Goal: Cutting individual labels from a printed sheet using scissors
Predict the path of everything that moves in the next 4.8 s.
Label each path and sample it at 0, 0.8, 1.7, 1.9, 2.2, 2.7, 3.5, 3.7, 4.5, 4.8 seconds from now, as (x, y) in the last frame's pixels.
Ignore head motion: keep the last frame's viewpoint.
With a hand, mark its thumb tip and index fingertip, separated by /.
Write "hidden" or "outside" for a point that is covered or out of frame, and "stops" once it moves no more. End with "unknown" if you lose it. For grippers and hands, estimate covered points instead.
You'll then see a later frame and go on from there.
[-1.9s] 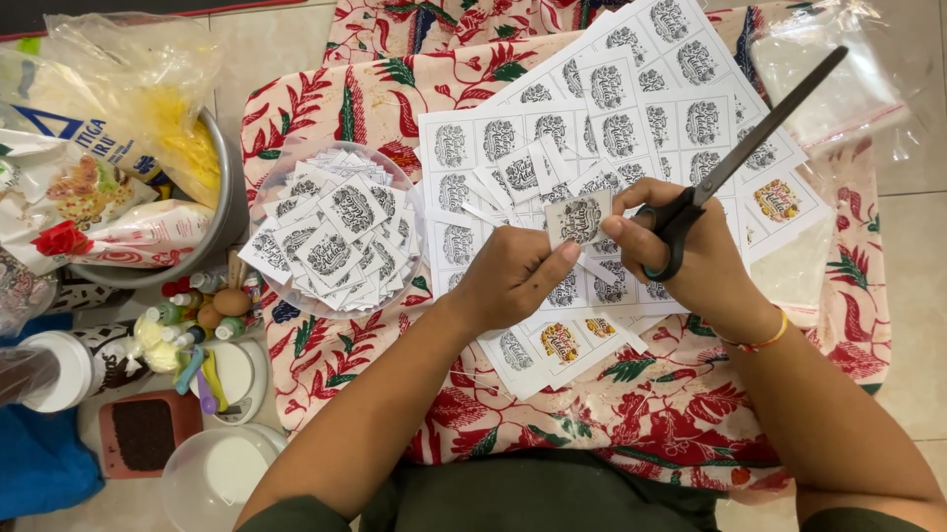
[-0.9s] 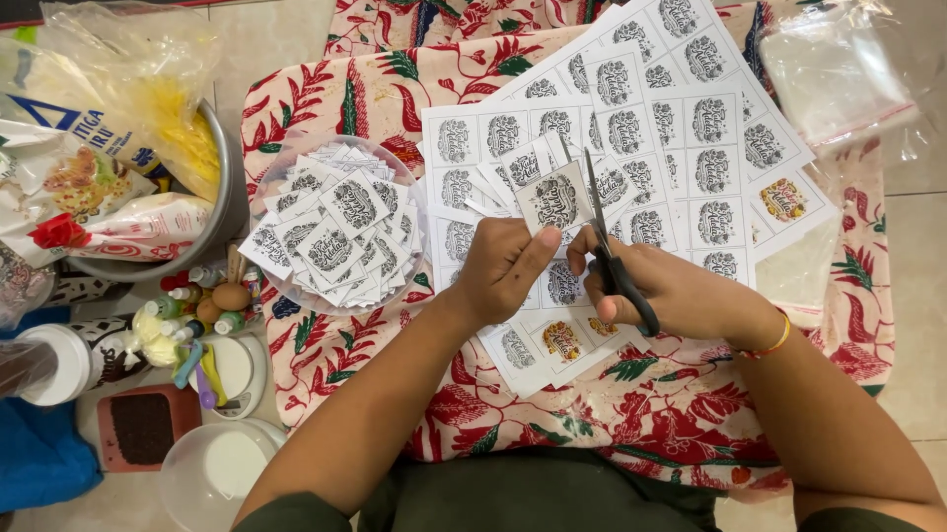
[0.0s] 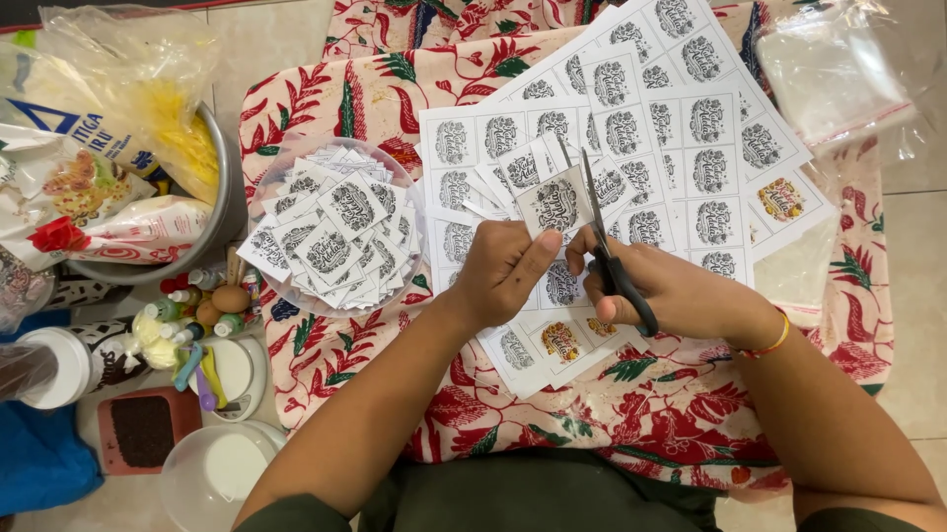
right hand: (590, 309)/(566, 276) (591, 311)/(567, 276) (588, 309)/(570, 279) (587, 308)/(568, 277) (586, 308)/(566, 272) (586, 307)/(575, 281) (586, 302)/(577, 281) (587, 302)/(574, 279) (584, 300)/(584, 290) (584, 303)/(590, 295)

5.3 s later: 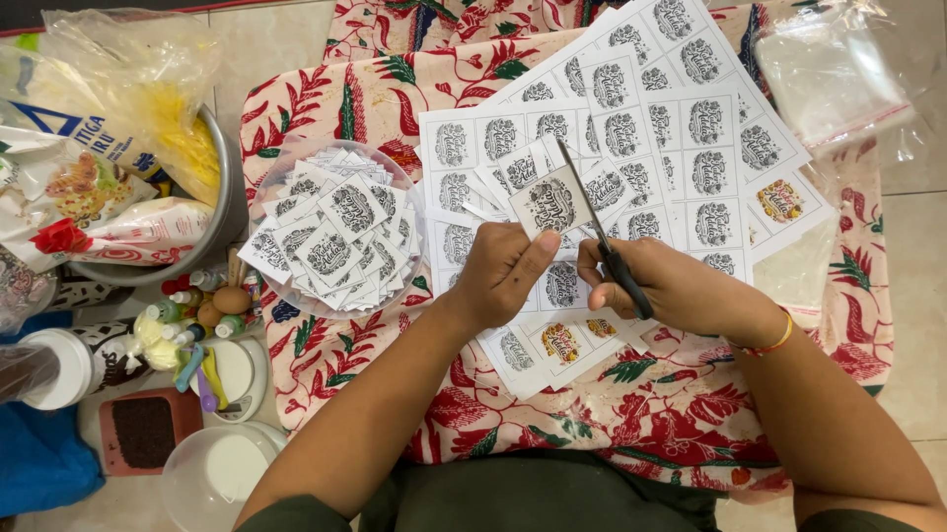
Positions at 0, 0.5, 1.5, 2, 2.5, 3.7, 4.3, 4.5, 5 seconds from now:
black-handled scissors: (604, 239) (670, 192) (635, 182) (693, 178) (611, 244) (597, 248) stops
small printed paper label: (550, 205) (532, 196) (345, 271) stops
small printed paper label: (605, 191) (605, 191) (605, 191) (581, 220) (544, 205) stops
left hand: (551, 232)/(523, 284) (535, 249)/(481, 318) (557, 256)/(513, 279) (583, 255)/(540, 272) (542, 226)/(506, 275) stops
right hand: (578, 304)/(595, 303) (623, 255)/(607, 211) (601, 197)/(636, 182) (601, 224)/(650, 207) (592, 301)/(583, 287) (577, 313)/(579, 295) stops

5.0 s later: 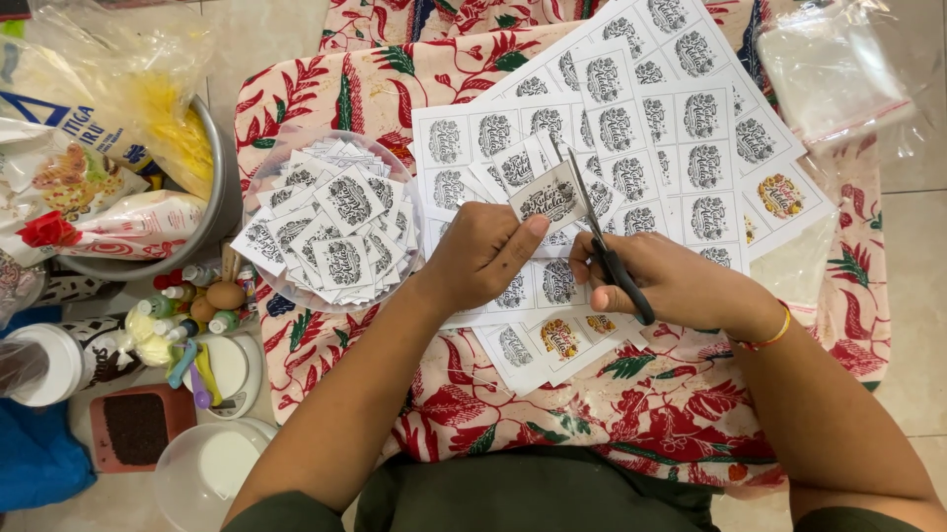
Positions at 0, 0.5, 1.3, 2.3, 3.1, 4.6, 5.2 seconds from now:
black-handled scissors: (598, 239) (598, 238) (599, 235) (599, 233) (598, 231) (706, 193) (600, 243)
small printed paper label: (549, 199) (549, 200) (549, 199) (548, 200) (548, 199) (575, 220) (550, 196)
left hand: (542, 216)/(506, 265) (544, 214)/(507, 266) (543, 214)/(507, 266) (544, 216)/(508, 265) (541, 214)/(509, 264) (565, 240)/(517, 278) (543, 218)/(504, 265)
right hand: (575, 300)/(580, 286) (573, 300)/(581, 285) (576, 301)/(588, 290) (573, 296)/(597, 290) (571, 290)/(600, 292) (603, 224)/(604, 225) (582, 313)/(565, 267)

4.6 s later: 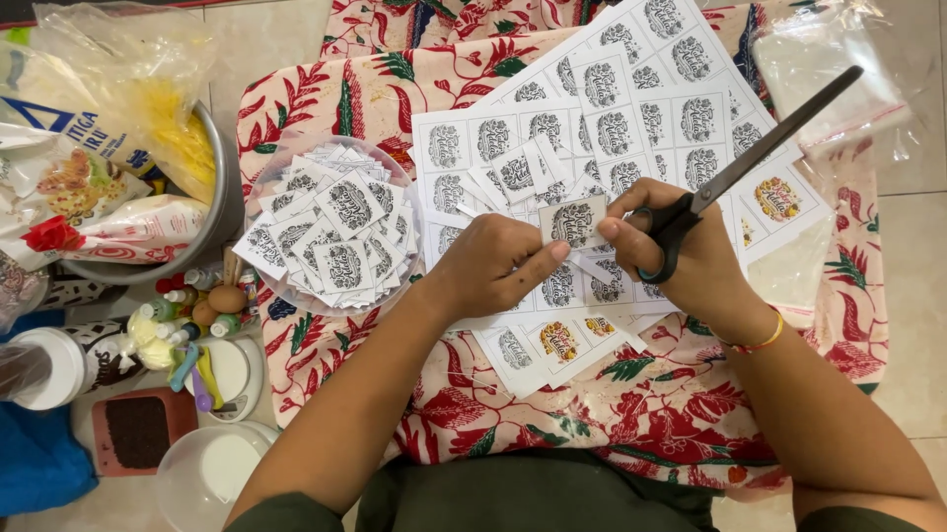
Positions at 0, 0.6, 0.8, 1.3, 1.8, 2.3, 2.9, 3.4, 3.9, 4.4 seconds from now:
black-handled scissors: (703, 197) (599, 246) (599, 247) (598, 246) (599, 246) (599, 244) stops
small printed paper label: (574, 223) (549, 200) stops
left hand: (564, 243)/(516, 280) (542, 221)/(503, 268) stops
right hand: (601, 227)/(603, 228) (581, 315)/(564, 270) (578, 310)/(569, 272) (577, 310)/(567, 272) (578, 308)/(564, 267) (575, 303)/(569, 275) (576, 304)/(579, 283) (576, 303)/(578, 276) stops

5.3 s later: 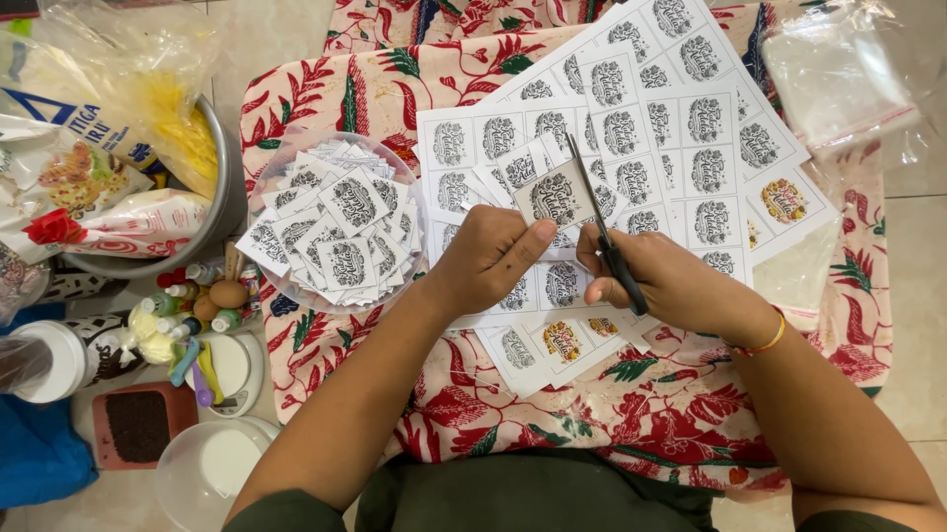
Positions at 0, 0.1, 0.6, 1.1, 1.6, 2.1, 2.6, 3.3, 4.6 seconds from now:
black-handled scissors: (604, 235) (604, 235) (608, 230) (679, 186) (692, 175) (627, 187) (755, 163) (706, 190) (584, 250)
small printed paper label: (553, 199) (554, 200) (556, 201) (378, 171) (365, 213) (354, 249) stops
small printed paper label: (604, 201) (604, 201) (604, 201) (604, 201) (604, 201) (597, 208) (615, 203) (578, 234) (542, 197)
left hand: (548, 219)/(509, 271) (550, 219)/(510, 271) (550, 220)/(510, 272) (382, 209)/(348, 294) (491, 230)/(452, 256) (578, 230)/(542, 236) (602, 249)/(533, 257) (577, 244)/(532, 286) (537, 216)/(524, 269)
right hand: (578, 295)/(587, 278) (578, 293)/(590, 280) (578, 289)/(591, 280) (611, 233)/(623, 198) (610, 193)/(646, 175) (598, 209)/(632, 198) (637, 193)/(699, 190) (603, 228)/(657, 214) (565, 313)/(560, 291)

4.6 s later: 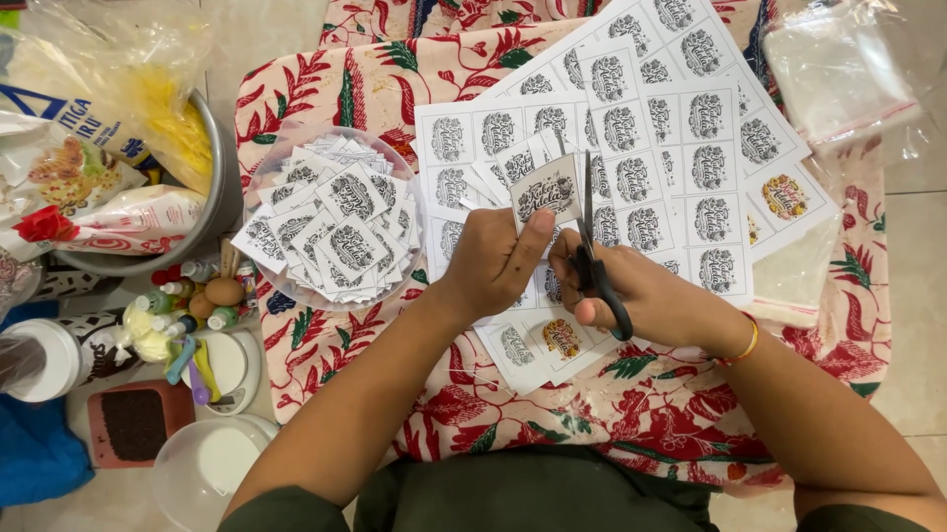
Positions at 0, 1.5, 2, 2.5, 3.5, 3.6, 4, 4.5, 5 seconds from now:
left hand: (540, 214)/(526, 267) (558, 215)/(547, 268) (551, 216)/(538, 265) (552, 214)/(533, 264) (559, 215)/(541, 266) (556, 215)/(539, 267) stops

